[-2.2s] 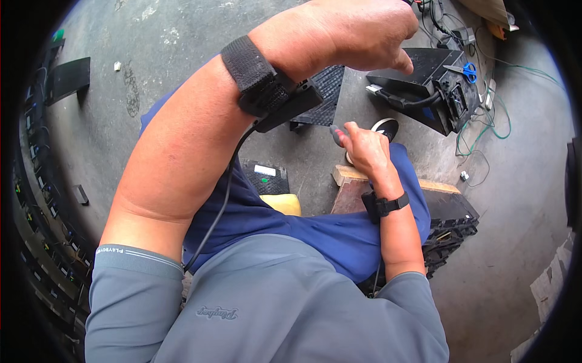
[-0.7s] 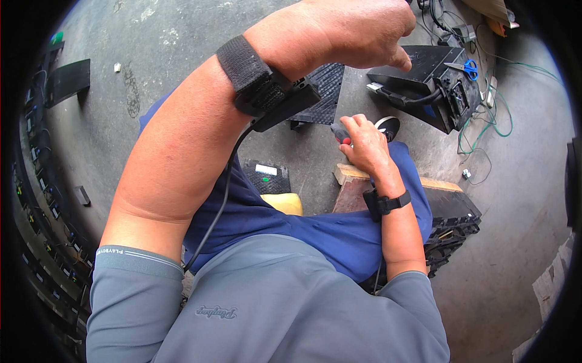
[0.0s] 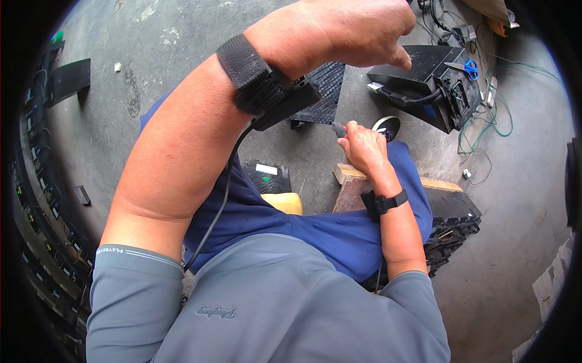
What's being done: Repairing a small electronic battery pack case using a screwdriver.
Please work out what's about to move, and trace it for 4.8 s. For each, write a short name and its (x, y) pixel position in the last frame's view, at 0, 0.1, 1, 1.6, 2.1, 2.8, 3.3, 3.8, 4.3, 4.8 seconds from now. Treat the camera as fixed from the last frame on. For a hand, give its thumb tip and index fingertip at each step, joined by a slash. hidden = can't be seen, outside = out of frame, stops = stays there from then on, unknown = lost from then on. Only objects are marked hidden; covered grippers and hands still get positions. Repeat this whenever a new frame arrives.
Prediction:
red and black screwdriver: (340, 131) (341, 133) (337, 130) (339, 130) (335, 129) (338, 127) (334, 125) (479, 104) (491, 140) (497, 144)
left hand: (401, 61)/(382, 40) (400, 60)/(382, 39) (402, 62)/(388, 33) (404, 60)/(395, 31) (393, 56)/(387, 25) (395, 55)/(388, 26) (387, 57)/(382, 25) (380, 48)/(375, 21) (385, 58)/(384, 32) (388, 59)/(385, 31)
right hand: (344, 144)/(350, 134) (345, 144)/(352, 135) (342, 141)/(348, 135) (340, 141)/(351, 134) (337, 140)/(347, 134) (337, 138)/(349, 132) (335, 136)/(343, 126) (485, 122)/(485, 112) (493, 130)/(490, 131) (498, 134)/(495, 135)

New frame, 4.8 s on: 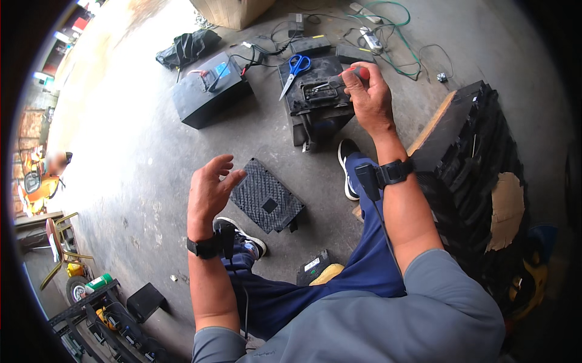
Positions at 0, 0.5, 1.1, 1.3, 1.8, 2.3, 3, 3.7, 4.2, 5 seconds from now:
red and black screwdriver: (357, 74) (297, 102) (288, 107) (272, 118) (253, 128) (246, 131) (237, 136) (293, 208) (291, 206) (275, 237)
left hand: (242, 172)/(229, 158) (242, 159)/(226, 138) (227, 152)/(230, 150) (213, 152)/(216, 148) (189, 157)/(191, 148) (176, 158)/(181, 149) (200, 163)/(210, 162) (171, 158)/(187, 156) (165, 160)/(181, 161) (173, 159)/(187, 160)
right hand: (342, 74)/(350, 71) (335, 71)/(320, 78) (325, 78)/(311, 83) (308, 88)/(296, 91) (287, 110)/(278, 104) (277, 122)/(269, 114) (271, 129)/(261, 127) (301, 204)/(294, 197) (298, 204)/(293, 194) (266, 208)/(258, 199)

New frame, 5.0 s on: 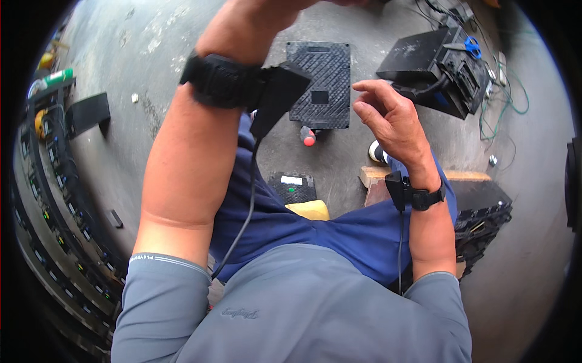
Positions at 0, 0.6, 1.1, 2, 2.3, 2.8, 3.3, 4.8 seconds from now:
red and black screwdriver: (307, 136) (307, 136) (294, 127) (297, 131) (305, 134) (294, 130) stops
left hand: outside (316, 113)/(291, 105) (293, 130)/(277, 116) (290, 129)/(275, 118) (301, 131)/(295, 110) (289, 129)/(279, 112) (298, 130)/(282, 108) (288, 138)/(279, 114)
right hand: (357, 106)/(357, 90) (440, 63)/(433, 52) (451, 55)/(445, 46) (458, 65)/(451, 53) (454, 67)/(448, 58) (451, 66)/(445, 55) stops

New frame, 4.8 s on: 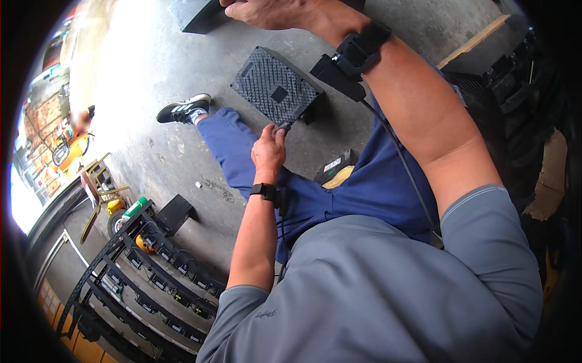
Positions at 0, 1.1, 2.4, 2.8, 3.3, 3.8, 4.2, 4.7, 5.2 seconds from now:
left hand: (285, 137)/(268, 126) (288, 131)/(270, 117) (286, 132)/(275, 125) (284, 131)/(272, 124) (285, 131)/(275, 126) (285, 127)/(274, 134) (286, 134)/(276, 135) (288, 133)/(282, 133) (297, 123)/(288, 125)
right hand: (227, 10)/(227, 7) (230, 4)/(228, 0) (229, 4)/(230, 1) (228, 3)/(228, 1) (229, 4)/outside (230, 3)/(230, 1) (229, 6)/(229, 3) (240, 8)/(239, 1) (246, 16)/(242, 10)

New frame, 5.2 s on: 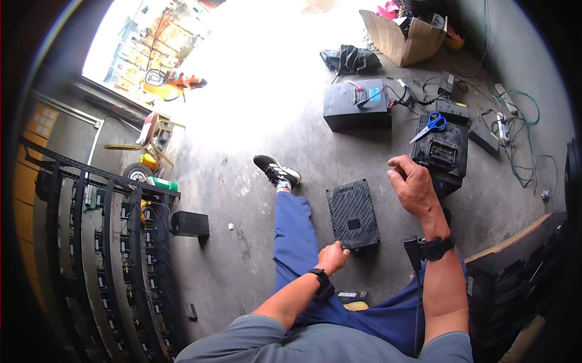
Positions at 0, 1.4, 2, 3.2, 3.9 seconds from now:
red and black screwdriver: (346, 249) (340, 245) (343, 247) (339, 246) (312, 225)
left hand: (348, 250)/(340, 246) (338, 253)/(336, 241) (340, 254)/(336, 247) (340, 253)/(336, 239) (310, 226)/(303, 222)
right hand: (392, 172)/(392, 164) (394, 160)/(393, 152) unknown

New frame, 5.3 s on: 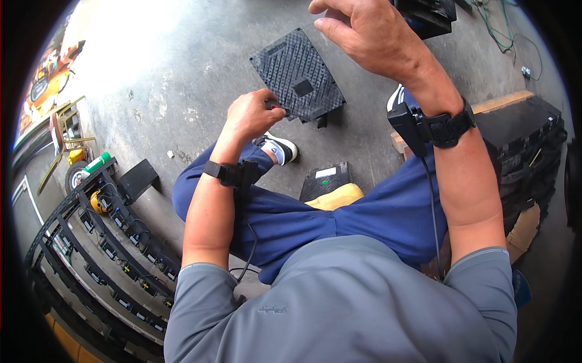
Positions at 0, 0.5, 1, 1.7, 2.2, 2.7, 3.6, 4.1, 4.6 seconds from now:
red and black screwdriver: (274, 106) (281, 110) (298, 132) hidden hidden hidden hidden hidden hidden
left hand: (280, 113)/(271, 102) (287, 119)/(280, 107) (294, 144)/(295, 127) (308, 77)/(301, 60) (320, 62)/(311, 44) (334, 78)/(323, 62) (338, 101)/(325, 84) (340, 92)/(329, 79) (338, 90)/(324, 80)
right hand: (325, 17)/(326, 10) (313, 20)/(312, 12) (303, 31)/(305, 22) (301, 133)/(294, 130) (310, 128)/(312, 121) (316, 133)/(317, 129) (301, 146)/(297, 139) (309, 138)/(294, 128) (299, 142)/(286, 128)

